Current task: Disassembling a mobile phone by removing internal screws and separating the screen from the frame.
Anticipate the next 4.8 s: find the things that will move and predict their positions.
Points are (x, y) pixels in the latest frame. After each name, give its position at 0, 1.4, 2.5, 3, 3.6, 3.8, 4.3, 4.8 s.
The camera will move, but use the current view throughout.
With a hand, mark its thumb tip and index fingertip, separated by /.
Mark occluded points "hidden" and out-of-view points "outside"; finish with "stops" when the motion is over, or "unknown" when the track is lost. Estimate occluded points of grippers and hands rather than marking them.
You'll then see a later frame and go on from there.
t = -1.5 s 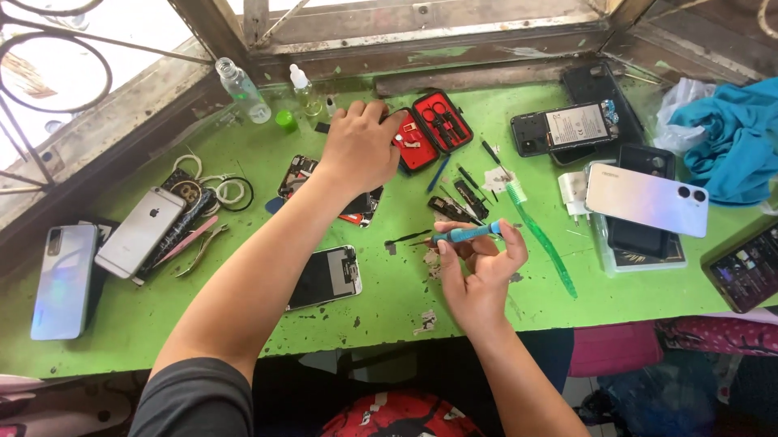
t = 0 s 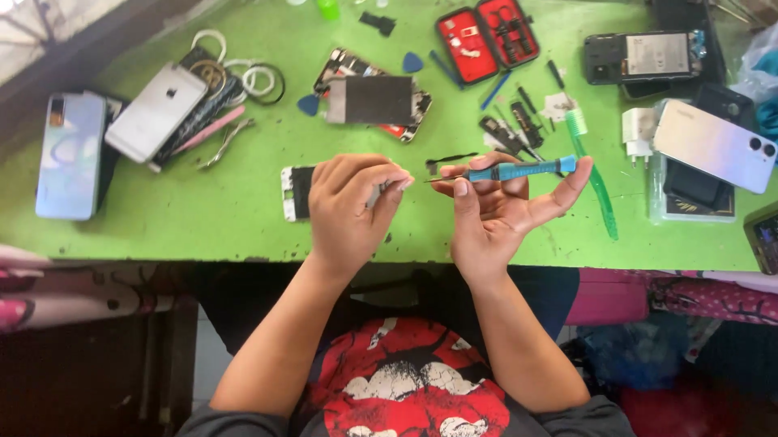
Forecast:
blue precision screwdriver: (508, 171) (472, 166) (466, 167) (468, 149) (437, 153) (427, 158) (417, 159) (412, 159)
white-framed phone screen assembly: (304, 193) (304, 193) (304, 193) (334, 191) stops
left hand: (409, 177)/(405, 176) (396, 197)/(396, 197) (397, 191)/(387, 188) (395, 228)/(369, 201) (409, 237)/(380, 188) (411, 238)/(380, 187) (405, 230)/(380, 189) (404, 230)/(379, 186)
right hand: (465, 178)/(580, 165) (441, 183)/(530, 147) (436, 181)/(522, 149) (439, 166)/(522, 126) (420, 172)/(465, 133) (415, 175)/(454, 140) (407, 176)/(438, 143) (404, 176)/(430, 143)

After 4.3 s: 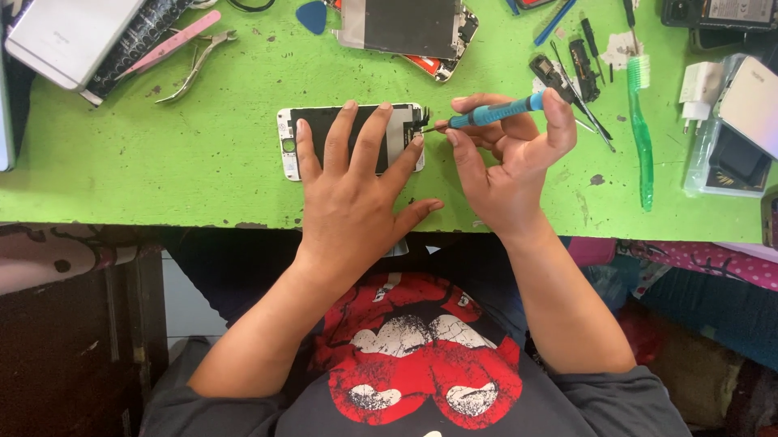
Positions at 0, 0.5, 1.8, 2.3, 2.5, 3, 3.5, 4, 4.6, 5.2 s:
blue precision screwdriver: (485, 115) (480, 115) (434, 130) (435, 129) (441, 119) (439, 126) (450, 122) stops
left hand: (444, 197)/(417, 144) (443, 198)/(418, 142) (434, 214)/(413, 149) stops
right hand: (458, 132)/(533, 101) (455, 132)/(526, 101) (430, 126)/(510, 135) (440, 121)/(503, 122) (452, 127)/(481, 106) (438, 135)/(483, 116) (430, 132)/(499, 122) (425, 134)/(499, 114) (422, 130)/(499, 118) (421, 138)/(511, 123)

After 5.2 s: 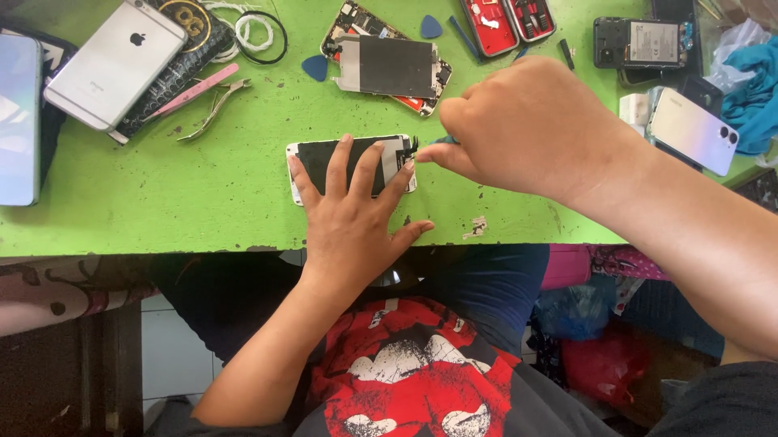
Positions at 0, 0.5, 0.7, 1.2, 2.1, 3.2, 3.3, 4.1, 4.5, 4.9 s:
blue precision screwdriver: (445, 141) (449, 141) (448, 144) (440, 143) (444, 144) hidden hidden (477, 155) stops
white-framed phone screen assembly: (351, 169) (352, 168) (352, 169) (352, 169) (352, 169) (351, 169) (351, 169) (375, 168) (384, 170) (397, 165)
right hand: (421, 157)/(495, 140) (423, 157)/(505, 143) (417, 161)/(494, 143) (422, 170)/(473, 126) (422, 167)/(489, 136) (411, 125)/(480, 163) (411, 133)/(471, 154) (488, 176)/(489, 174) (490, 176)/(494, 178) (492, 183)/(485, 175)

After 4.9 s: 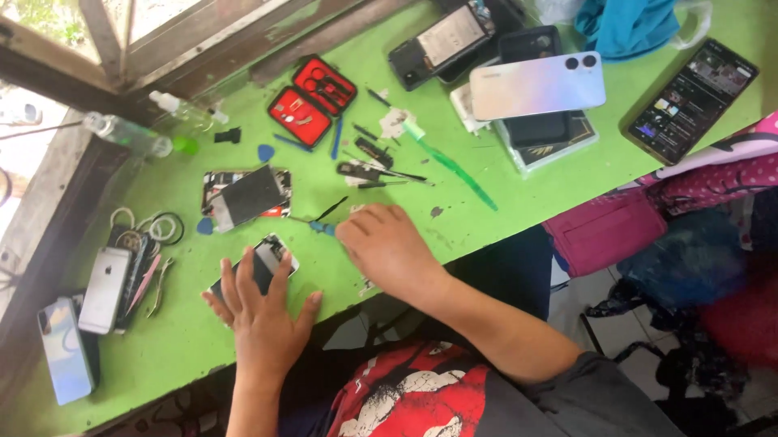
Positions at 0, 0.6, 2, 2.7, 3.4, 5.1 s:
blue precision screwdriver: (327, 228) (326, 225) (400, 178) (397, 182) (361, 198) (354, 200)
white-framed phone screen assembly: (253, 277) (261, 265) (268, 285) (298, 252) (278, 273) (261, 278)
left hand: (319, 296)/(291, 261) (322, 294)/(283, 257) (300, 274)/(232, 212) (325, 255)/(290, 239) (307, 278)/(286, 269) unknown
right hand: (348, 243)/(344, 238) (351, 237)/(344, 231) (389, 193)/(404, 143) (386, 197)/(424, 142) (347, 211)/(376, 149) (348, 218)/(364, 159)

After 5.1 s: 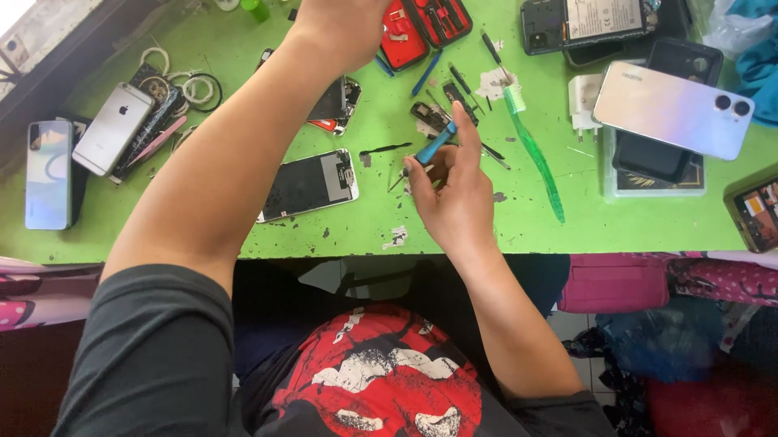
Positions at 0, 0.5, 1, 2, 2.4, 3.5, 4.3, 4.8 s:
blue precision screwdriver: (429, 149) (432, 150) (431, 152) (423, 76) (420, 40) (397, 64) (366, 45) (397, 124)
right hand: (412, 165)/(463, 109) (417, 163)/(468, 109) (413, 164)/(470, 108) outside (404, 49)/outside (616, 144)/(646, 114) outside (469, 185)/(506, 126)

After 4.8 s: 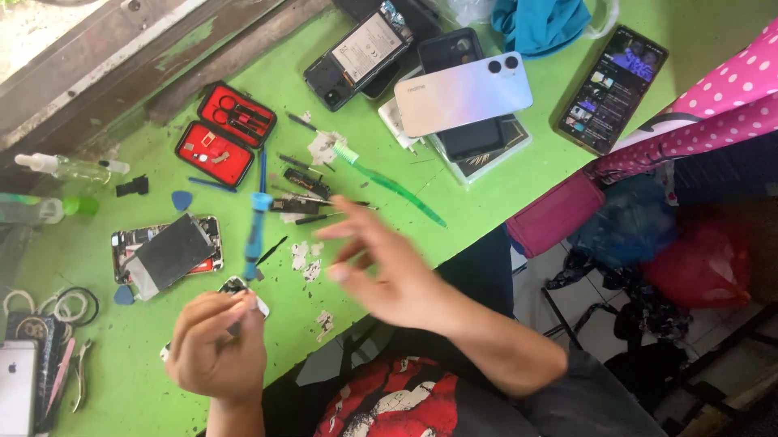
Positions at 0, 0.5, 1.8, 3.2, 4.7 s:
blue precision screwdriver: (255, 239) (234, 261) (266, 264) (269, 242) (265, 243)
white-framed phone screen assembly: (227, 303) (227, 303) (227, 303) (227, 303) (246, 303)
left hand: (245, 296)/(242, 310) (223, 318)/(222, 320) (204, 313)/(198, 322) (209, 318)/(198, 323) (203, 350)/(195, 331)
right hand: (332, 268)/(334, 197) (230, 285)/(219, 263) (260, 272)/(297, 234) (251, 263)/(301, 194) (251, 259)/(289, 200)

